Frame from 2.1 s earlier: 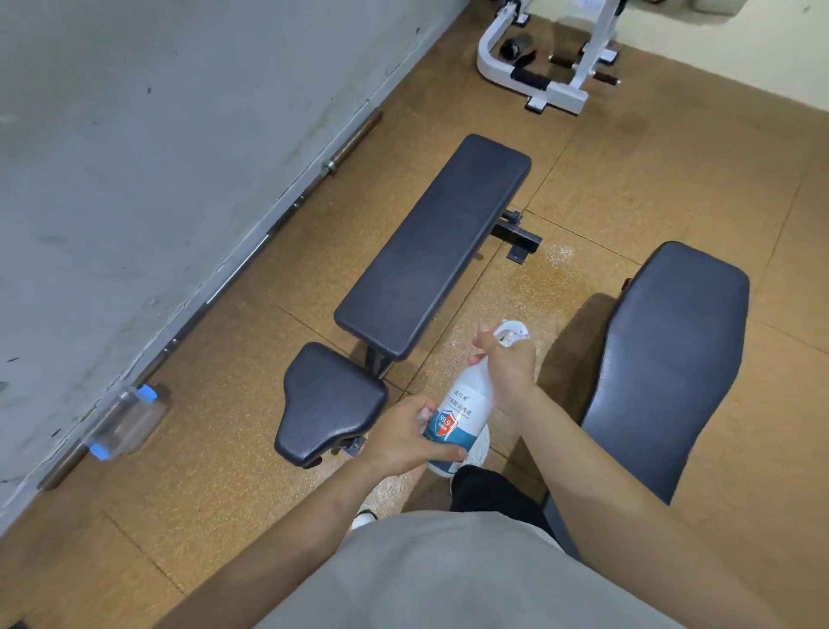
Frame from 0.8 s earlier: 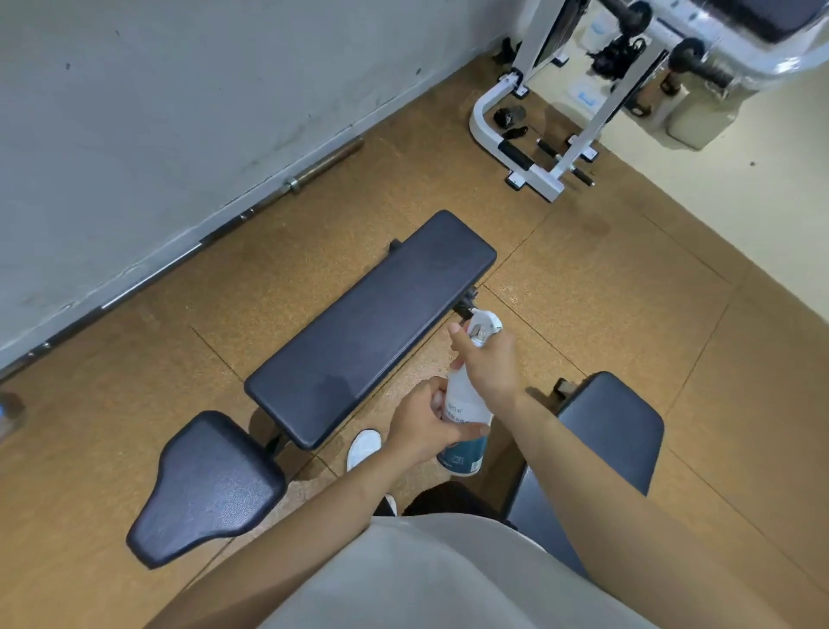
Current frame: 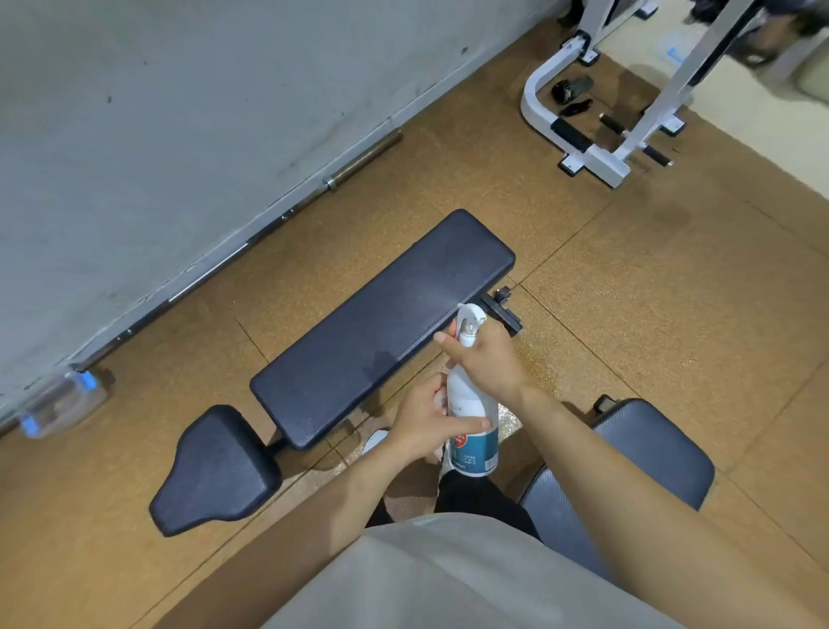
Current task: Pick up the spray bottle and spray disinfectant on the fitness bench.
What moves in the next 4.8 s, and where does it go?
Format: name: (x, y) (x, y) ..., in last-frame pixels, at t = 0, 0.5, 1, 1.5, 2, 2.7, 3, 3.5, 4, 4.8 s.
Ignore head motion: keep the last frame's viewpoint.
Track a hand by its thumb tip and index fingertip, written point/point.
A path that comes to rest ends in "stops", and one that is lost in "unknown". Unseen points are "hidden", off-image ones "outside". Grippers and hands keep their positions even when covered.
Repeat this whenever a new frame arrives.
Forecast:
white spray bottle with teal label: (471, 396) (543, 376) (552, 366) (513, 366) (355, 437) (255, 526) (295, 483) (473, 333) (560, 287) (564, 221)
left hand: (482, 428)/(464, 390) (562, 401)/(541, 370) (554, 399)/(541, 371) (524, 410)/(503, 376) (380, 469)/(356, 451) (292, 540)/(273, 542) (325, 496)/(305, 500) (508, 346)/(475, 352) (593, 298)/(553, 309) (595, 223)/(564, 243)
right hand: (436, 338)/(452, 342) (540, 303)/(548, 308) (568, 297)/(577, 304) (509, 292)/(517, 305) (318, 380)/(331, 374) (186, 515)/(198, 503) (233, 462)/(245, 453) (420, 304)/(427, 296) (515, 243)/(531, 244) (512, 197)/(528, 195)

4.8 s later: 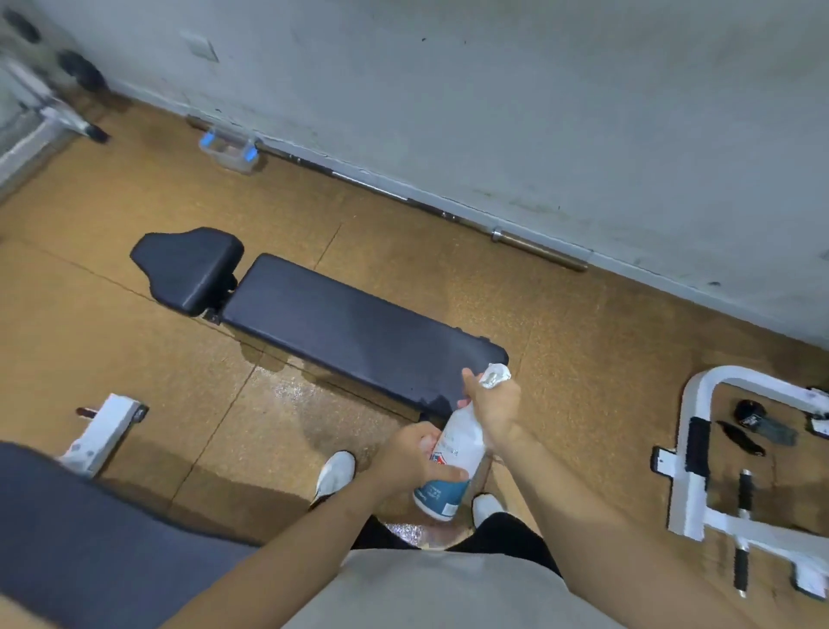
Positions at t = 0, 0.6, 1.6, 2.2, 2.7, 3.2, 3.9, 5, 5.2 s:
white spray bottle with teal label: (461, 442) (478, 554) outside outside outside outside outside outside outside
left hand: (469, 477)/(443, 454) (529, 580)/(471, 568) outside outside outside outside outside outside outside
right hand: (465, 375)/(473, 391) (418, 504)/(443, 506) outside outside outside outside outside outside outside

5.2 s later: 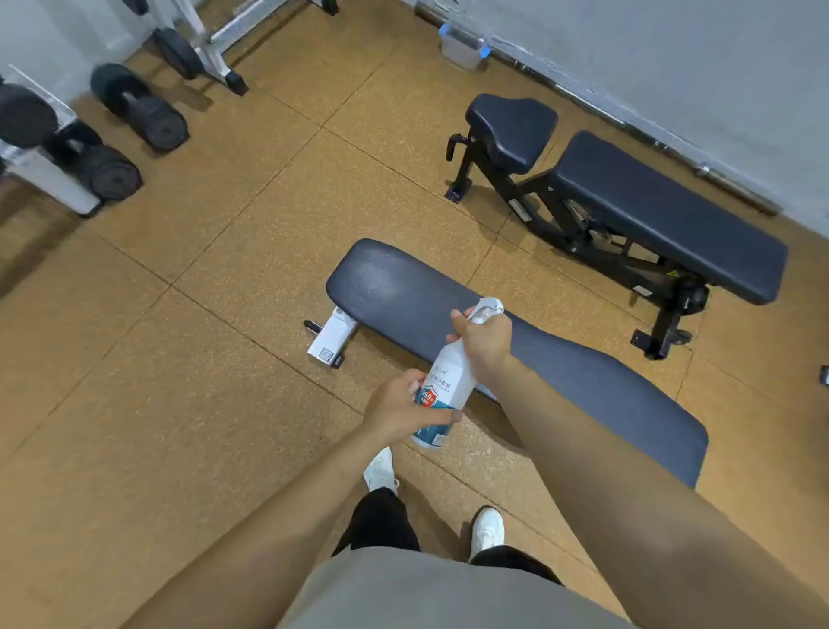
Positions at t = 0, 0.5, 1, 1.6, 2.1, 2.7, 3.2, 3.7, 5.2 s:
white spray bottle with teal label: (451, 374) (587, 474) (761, 628) outside outside outside (602, 558) (471, 478) (491, 484)
left hand: (462, 417)/(434, 391) (594, 538)/(559, 485) outside/(729, 624) outside outside outside (615, 610)/(580, 559) (485, 524)/(461, 480) (491, 533)/(472, 487)
right hand: (454, 316)/(466, 318) (601, 412)/(616, 416) (794, 572)/(817, 588) (813, 611)/(828, 628) (828, 615)/outside (744, 590)/(767, 599) (593, 493)/(612, 489) (444, 414)/(461, 418) (516, 422)/(525, 437)

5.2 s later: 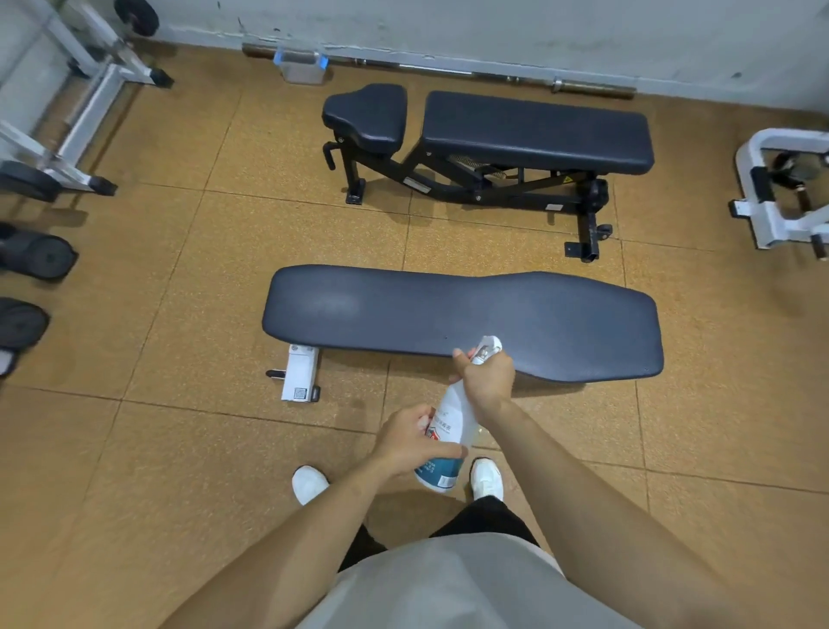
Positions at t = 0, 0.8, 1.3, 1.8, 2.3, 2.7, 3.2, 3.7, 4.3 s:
white spray bottle with teal label: (453, 416) (188, 365) (149, 258) (155, 142) (198, 34) (271, 22) outside outside outside
left hand: (466, 456)/(442, 429) (170, 395)/(173, 380) (119, 270)/(134, 264) (132, 163)/(146, 155) (175, 39)/(191, 46) (249, 16)/(255, 27) outside outside outside
right hand: (453, 354)/(466, 362) (212, 309)/(224, 318) (190, 223)/(198, 227) (189, 107)/(188, 108) (236, 6)/(231, 9) (308, 8)/(309, 16) outside outside outside

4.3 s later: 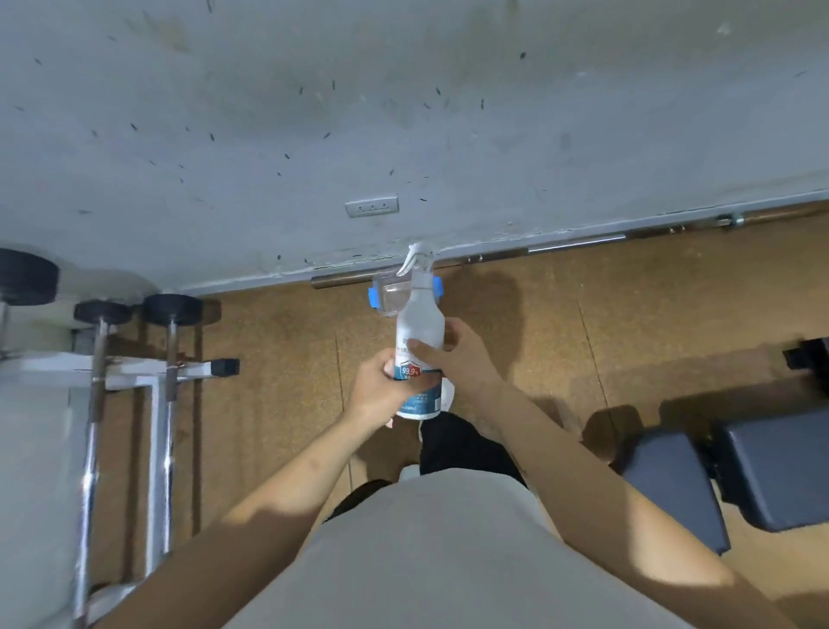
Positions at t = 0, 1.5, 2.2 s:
white spray bottle with teal label: (420, 337) (418, 270) (418, 280)
left hand: (436, 379)/(419, 363) (401, 255)/(401, 242) (417, 276)/(419, 274)
right hand: (409, 343)/(428, 326) (411, 279)/(420, 263) (421, 279)/(422, 274)

